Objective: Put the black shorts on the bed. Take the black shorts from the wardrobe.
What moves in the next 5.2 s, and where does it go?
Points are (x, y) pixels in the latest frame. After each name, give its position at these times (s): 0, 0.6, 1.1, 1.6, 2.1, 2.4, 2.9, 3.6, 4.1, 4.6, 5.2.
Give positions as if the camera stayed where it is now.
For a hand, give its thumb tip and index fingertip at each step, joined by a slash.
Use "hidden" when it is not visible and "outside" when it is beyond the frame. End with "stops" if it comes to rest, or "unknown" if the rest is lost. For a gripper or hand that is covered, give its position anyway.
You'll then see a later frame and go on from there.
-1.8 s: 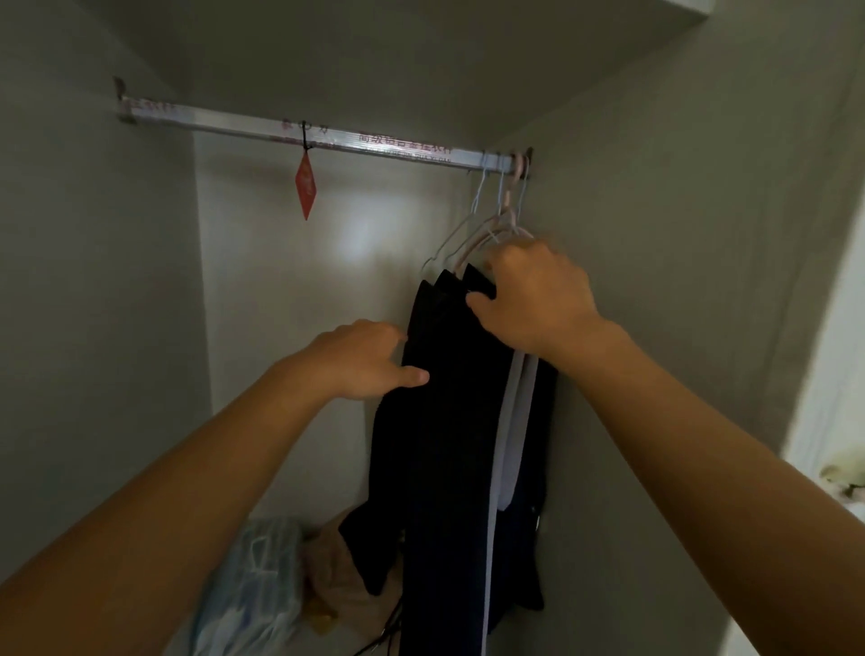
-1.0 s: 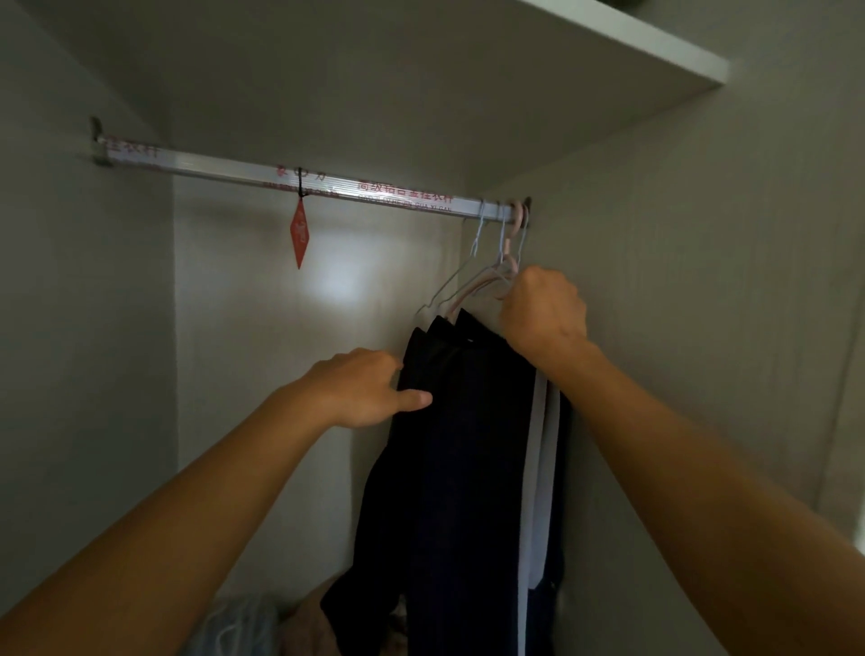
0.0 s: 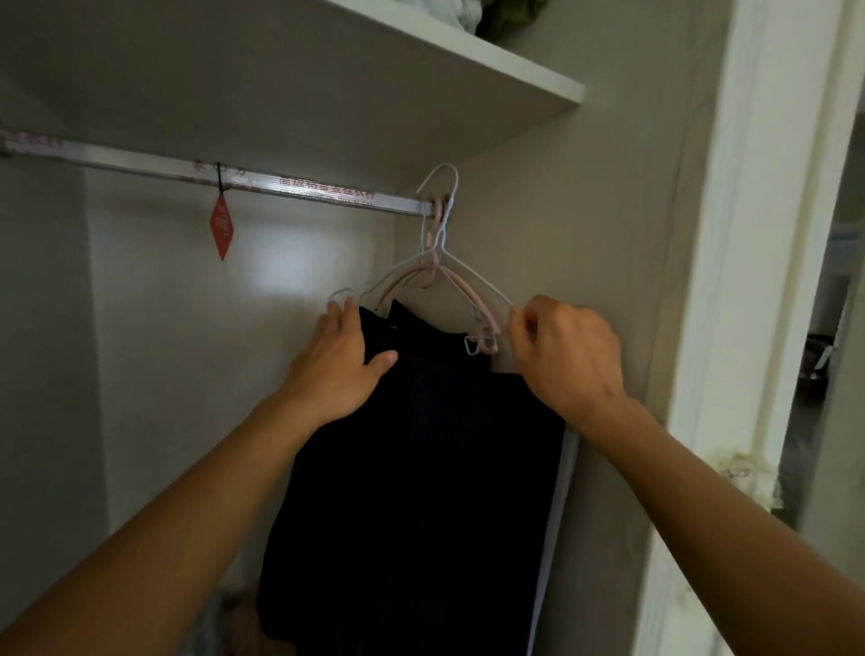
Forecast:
black shorts with grey side stripe on a wire hanger: (426, 514) outside outside hidden hidden hidden hidden hidden hidden hidden hidden
left hand: (393, 349)/(350, 292) (441, 398)/(423, 347) (746, 485)/(732, 527) unknown
right hand: (520, 310)/(538, 341) (669, 423)/(717, 498) unknown

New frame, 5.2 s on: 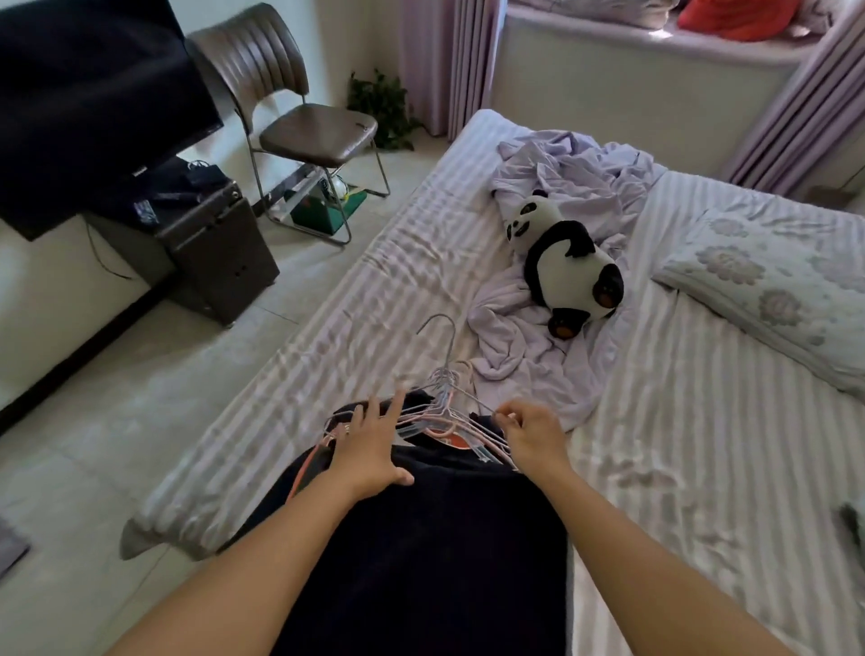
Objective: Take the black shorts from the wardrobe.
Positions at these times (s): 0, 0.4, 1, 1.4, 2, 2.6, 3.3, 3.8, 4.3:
left hand: (412, 478)/(400, 385) (421, 463)/(405, 406) (435, 481)/(401, 423) (420, 486)/(397, 424) outside/(62, 559) unknown
right hand: (497, 416)/(490, 421) (480, 434)/(480, 433) (451, 485)/(483, 434) (419, 480)/(437, 428) outside/(182, 562) unknown

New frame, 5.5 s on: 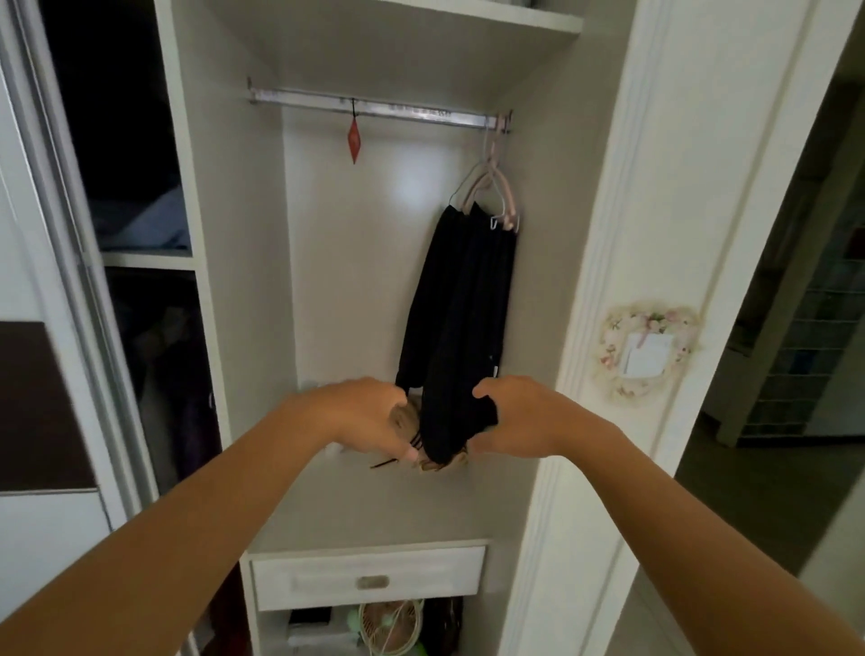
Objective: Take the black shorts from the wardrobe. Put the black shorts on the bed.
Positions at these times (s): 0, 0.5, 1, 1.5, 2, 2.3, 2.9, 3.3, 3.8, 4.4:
black shorts with small white label on a white hanger: (453, 331) (453, 331) (453, 331) (458, 319) (459, 309) (459, 307) (466, 327) (466, 356) (460, 431) (569, 642)
left hand: (420, 457)/(405, 413) (402, 331)/(403, 301) (427, 262)/(421, 235) (428, 244)/(425, 220) (424, 231)/(420, 211) (426, 225)/(421, 205) (445, 224)/(437, 211) (450, 222)/(438, 185) (429, 246)/(437, 257) (568, 403)/(569, 400)
right hand: (466, 446)/(474, 400) (435, 329)/(449, 296) (460, 223)/(473, 206) (480, 191)/(491, 179) (492, 164)/(494, 171) (496, 152)/(496, 158) (517, 181)/(517, 193) (505, 198)/(525, 225) (509, 268)/(524, 294) (759, 507)/(737, 514)

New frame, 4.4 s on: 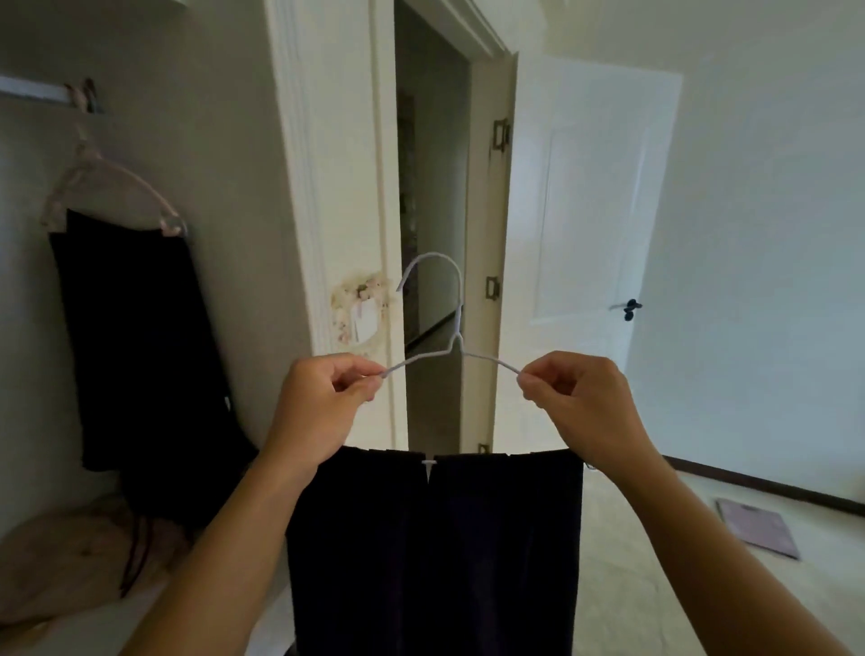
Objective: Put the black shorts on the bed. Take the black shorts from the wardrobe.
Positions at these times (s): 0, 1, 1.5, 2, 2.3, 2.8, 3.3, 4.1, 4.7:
black shorts with small white label on a white hanger: (432, 555) outside outside outside outside outside outside outside outside
left hand: (379, 379)/(388, 375) outside outside outside outside outside outside outside outside
right hand: (518, 373)/(516, 383) outside outside outside outside outside unknown

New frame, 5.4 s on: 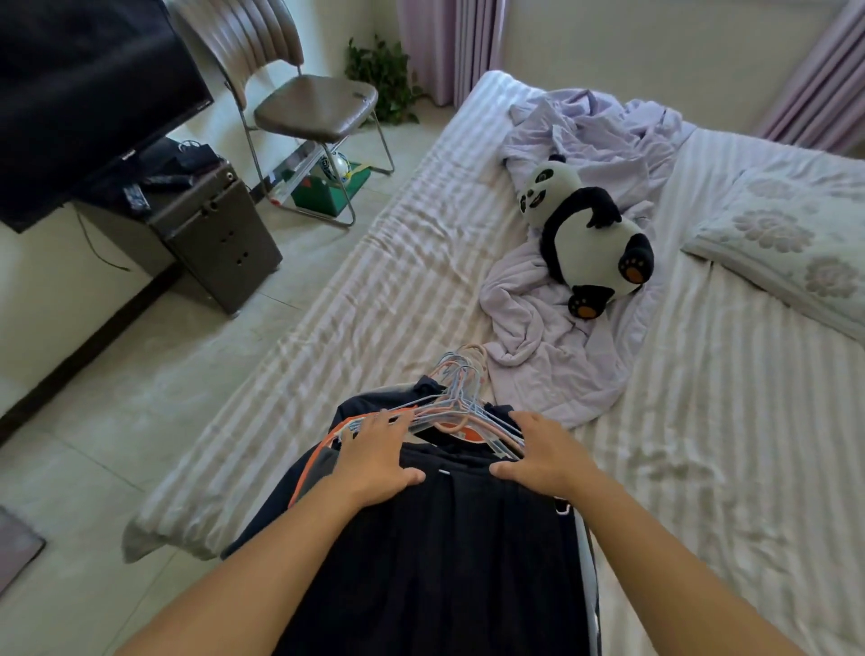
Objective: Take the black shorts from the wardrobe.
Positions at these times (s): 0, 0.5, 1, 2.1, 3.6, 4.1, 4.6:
left hand: (425, 470)/(412, 402) (292, 491)/(286, 367) unknown
right hand: (488, 465)/(509, 412) (370, 524)/(398, 382) unknown

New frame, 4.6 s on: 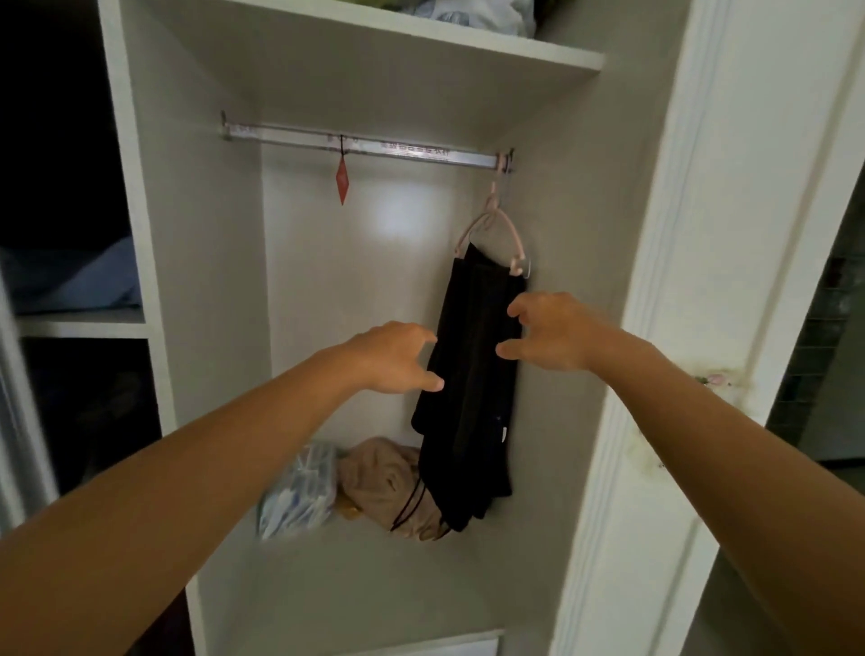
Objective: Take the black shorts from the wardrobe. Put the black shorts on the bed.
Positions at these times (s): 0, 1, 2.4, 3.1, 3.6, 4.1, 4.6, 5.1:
black shorts on a pink plastic hanger: (470, 392) (478, 375) (492, 442) (552, 555) outside outside hidden hidden
left hand: (443, 381)/(435, 330) (439, 286)/(434, 254) (465, 291)/(459, 254) (516, 332)/(510, 342) (622, 480)/(632, 479) outside unknown
right hand: (495, 344)/(507, 305) (500, 225)/(511, 221) (522, 270)/(536, 290) (612, 374)/(642, 389) (841, 623)/(833, 627) outside unknown

